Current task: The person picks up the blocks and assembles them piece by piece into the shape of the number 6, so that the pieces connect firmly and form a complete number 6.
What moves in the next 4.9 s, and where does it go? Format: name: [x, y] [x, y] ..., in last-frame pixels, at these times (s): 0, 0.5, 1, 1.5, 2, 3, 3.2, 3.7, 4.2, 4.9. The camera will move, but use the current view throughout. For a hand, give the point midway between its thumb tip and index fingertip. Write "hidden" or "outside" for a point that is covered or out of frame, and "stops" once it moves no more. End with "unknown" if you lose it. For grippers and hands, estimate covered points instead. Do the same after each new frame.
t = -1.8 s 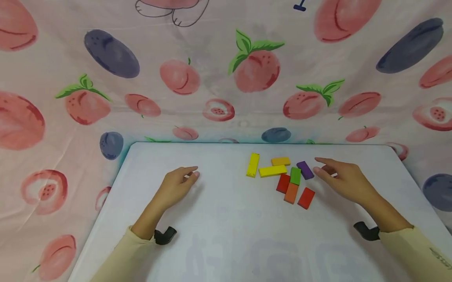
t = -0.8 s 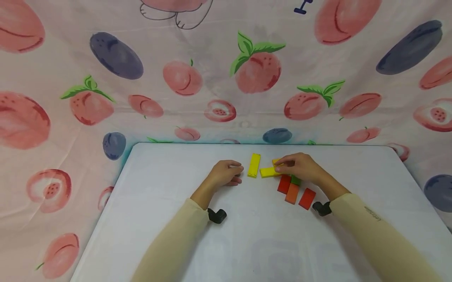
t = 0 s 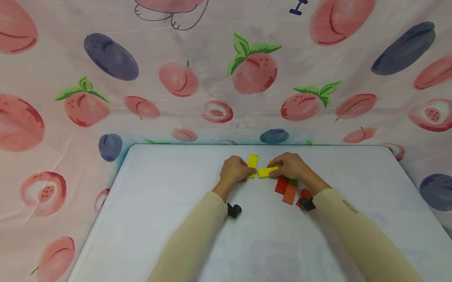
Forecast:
yellow block: [252, 165] [251, 172] [240, 175] [228, 181] [220, 190] stops
yellow block: [270, 172] [271, 174] [271, 168] [263, 170] [257, 172] [236, 167] [233, 167] stops
left hand: [252, 171] [248, 177] [239, 177] [229, 181] [223, 182] [219, 179] stops
right hand: [269, 170] [271, 175] [269, 169] [260, 168] [255, 167] [239, 159] stops

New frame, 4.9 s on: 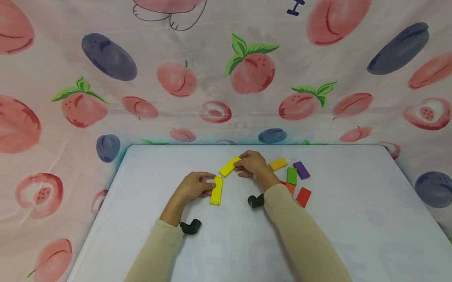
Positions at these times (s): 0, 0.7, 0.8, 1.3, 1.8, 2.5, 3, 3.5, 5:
right hand: [237, 161] [236, 161] [236, 161] [236, 161] [236, 161] [236, 161] [236, 161] [237, 160] [303, 173]

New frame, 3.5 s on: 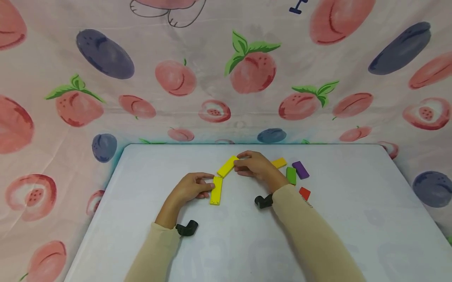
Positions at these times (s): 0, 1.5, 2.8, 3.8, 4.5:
right hand: [236, 160] [303, 173] [305, 177] [306, 177] [305, 171]

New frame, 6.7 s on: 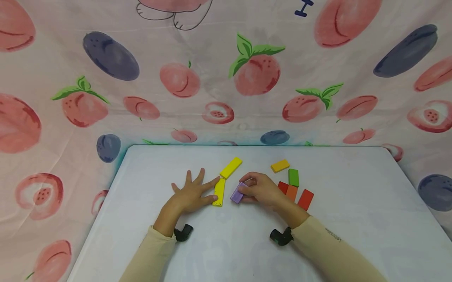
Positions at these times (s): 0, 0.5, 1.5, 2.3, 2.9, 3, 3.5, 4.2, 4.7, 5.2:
purple block: [239, 193] [235, 200] [232, 204] stops
right hand: [240, 186] [236, 192] [238, 198] [239, 199] [239, 200] [239, 200] [239, 200] [238, 196] [251, 186] [288, 168]

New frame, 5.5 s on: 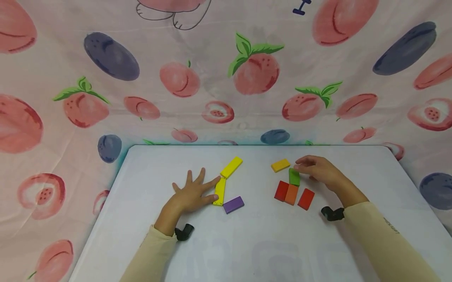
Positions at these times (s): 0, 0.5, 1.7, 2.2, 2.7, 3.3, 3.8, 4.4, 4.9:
green block: [295, 177] [295, 177] [293, 176] [293, 175] [300, 167] [282, 175] [272, 184] [260, 200] [257, 202]
right hand: [295, 165] [294, 170] [294, 175] [294, 173] [297, 162] [281, 171] [271, 180] [259, 195] [258, 198]

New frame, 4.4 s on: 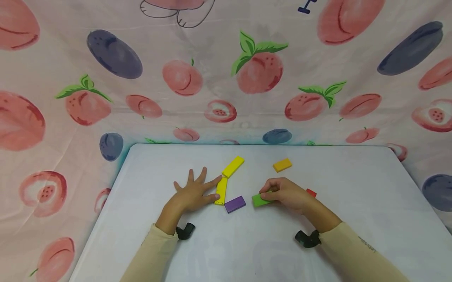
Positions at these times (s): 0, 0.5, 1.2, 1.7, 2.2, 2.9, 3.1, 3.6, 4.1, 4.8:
right hand: [261, 195] [260, 198] [258, 200] [257, 202] [253, 204] stops

